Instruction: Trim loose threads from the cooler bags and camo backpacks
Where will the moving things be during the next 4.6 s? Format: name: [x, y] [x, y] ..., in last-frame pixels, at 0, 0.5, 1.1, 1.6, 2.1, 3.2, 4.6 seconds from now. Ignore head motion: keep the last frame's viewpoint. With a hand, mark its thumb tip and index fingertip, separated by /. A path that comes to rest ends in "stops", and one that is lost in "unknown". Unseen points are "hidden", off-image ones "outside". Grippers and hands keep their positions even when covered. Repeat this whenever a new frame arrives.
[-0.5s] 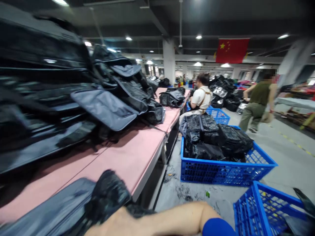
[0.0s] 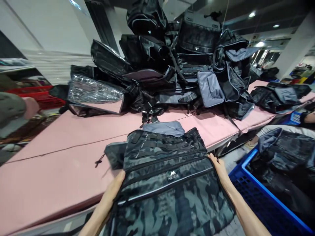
camo backpack with cooler lining: [166, 180] [152, 175] [149, 168] [148, 164] [147, 162] [147, 165] [146, 167]
small black thread snips: [217, 158] [204, 166] [201, 174] [194, 136] [192, 134] [190, 139] [212, 131]
right hand: [212, 154]/[206, 156] [198, 165]/[196, 161] [196, 170]/[193, 167] [192, 137]/[193, 132] [188, 136]/[188, 134] [189, 140]/[188, 137] [207, 130]/[206, 129]

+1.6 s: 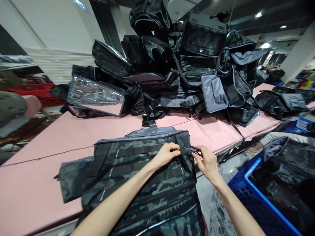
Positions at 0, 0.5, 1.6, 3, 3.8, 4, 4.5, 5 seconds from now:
camo backpack with cooler lining: [143, 187] [142, 183] [142, 186] [141, 188] [142, 181] [142, 179] [142, 184] [144, 185]
small black thread snips: [196, 151] [193, 150] [191, 155] [216, 146] [202, 135] [203, 134] [195, 137] [196, 147]
left hand: [180, 153]/[180, 156] [179, 153]/[181, 155] [179, 152]/[178, 156] [177, 152]/[174, 155] [184, 139]/[189, 134] [184, 138]/[186, 138] [183, 139]/[184, 138] [181, 152]/[181, 147]
right hand: [194, 153]/[194, 147] [189, 153]/[189, 150] [190, 156]/[189, 152] [210, 144]/[209, 143] [192, 135]/[195, 140] [193, 135]/[195, 134] [191, 138]/[191, 139] [193, 147]/[193, 146]

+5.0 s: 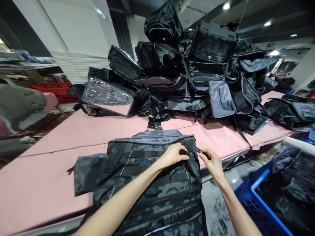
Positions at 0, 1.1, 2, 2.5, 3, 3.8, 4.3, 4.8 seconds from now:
camo backpack with cooler lining: [150, 189] [150, 188] [150, 188] [150, 188] [150, 187] [152, 192] [148, 193] [133, 200]
small black thread snips: [203, 153] [202, 156] [197, 157] [199, 158] [199, 158] [211, 158] [189, 150] [111, 167]
left hand: [188, 157]/[188, 153] [188, 157]/[188, 156] [188, 157]/[187, 157] [188, 157]/[187, 157] [188, 158]/[187, 158] [193, 165]/[192, 156] [105, 170]/[108, 157] [94, 171]/[105, 164]
right hand: [200, 153]/[200, 152] [200, 156]/[199, 155] [196, 158]/[195, 155] [196, 158]/[195, 156] [195, 159]/[195, 157] [209, 158]/[208, 156] [186, 155]/[188, 150] [113, 168]/[115, 165]

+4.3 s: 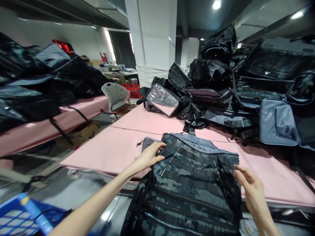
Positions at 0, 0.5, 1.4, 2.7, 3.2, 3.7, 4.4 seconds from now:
camo backpack with cooler lining: [190, 191] [181, 190] [175, 187] [181, 185] stops
small black thread snips: [236, 168] [168, 155] [167, 159] [193, 147] [192, 147] [192, 148] [192, 151]
left hand: [163, 155]/[166, 146] [159, 153]/[163, 151] [158, 152]/[162, 150] [179, 146]/[182, 145] [179, 146]/[183, 146] [179, 147]/[183, 147] [181, 149]/[183, 151]
right hand: [234, 172]/[233, 168] [170, 156]/[170, 154] [167, 157]/[167, 157] [188, 149]/[192, 144] [192, 149]/[193, 147] [191, 149]/[192, 147] [190, 151]/[192, 151]

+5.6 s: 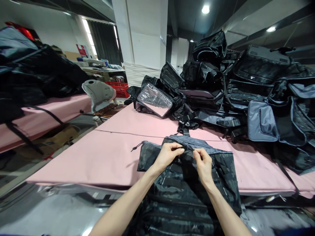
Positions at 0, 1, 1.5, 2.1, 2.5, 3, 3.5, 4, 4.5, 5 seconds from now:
camo backpack with cooler lining: [188, 191] [189, 194] [189, 193] [187, 195] [184, 195] [179, 192] [176, 191] [174, 189] stops
small black thread snips: [196, 153] [189, 153] [183, 156] [189, 152] [180, 147] [178, 146] hidden hidden hidden hidden
left hand: [185, 150]/[184, 151] [177, 160]/[177, 158] [176, 157]/[177, 155] [171, 153]/[172, 151] [155, 158]/[156, 155] [150, 161]/[152, 157] [145, 158]/[147, 161] [144, 153]/[147, 156] [157, 142]/[159, 144] [153, 143]/[154, 146]
right hand: [194, 152]/[192, 154] [180, 154]/[182, 157] [185, 157]/[185, 155] [184, 152]/[184, 152] [170, 151]/[176, 154] [171, 148]/[175, 144] [157, 150]/[160, 151] [157, 150]/[160, 151] [164, 146]/[166, 146] [161, 141]/[163, 143]

